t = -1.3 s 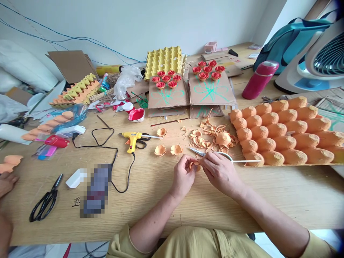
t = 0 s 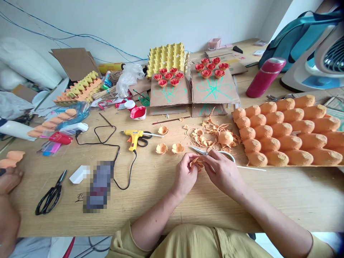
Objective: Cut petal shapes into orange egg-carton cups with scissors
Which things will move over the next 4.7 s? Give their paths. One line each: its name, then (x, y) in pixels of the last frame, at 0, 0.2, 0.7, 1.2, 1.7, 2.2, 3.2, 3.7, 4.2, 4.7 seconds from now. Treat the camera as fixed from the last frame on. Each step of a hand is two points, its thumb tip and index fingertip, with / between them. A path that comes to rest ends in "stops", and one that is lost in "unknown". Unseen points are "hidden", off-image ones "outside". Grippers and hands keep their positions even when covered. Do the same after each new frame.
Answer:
thin white stick: (247, 168) (247, 167) (247, 165) (247, 165) (246, 164) (245, 165) (243, 162) stops
right hand: (205, 162)/(198, 159) (205, 163)/(199, 162) (206, 163)/(203, 168) (204, 162)/(202, 166) stops

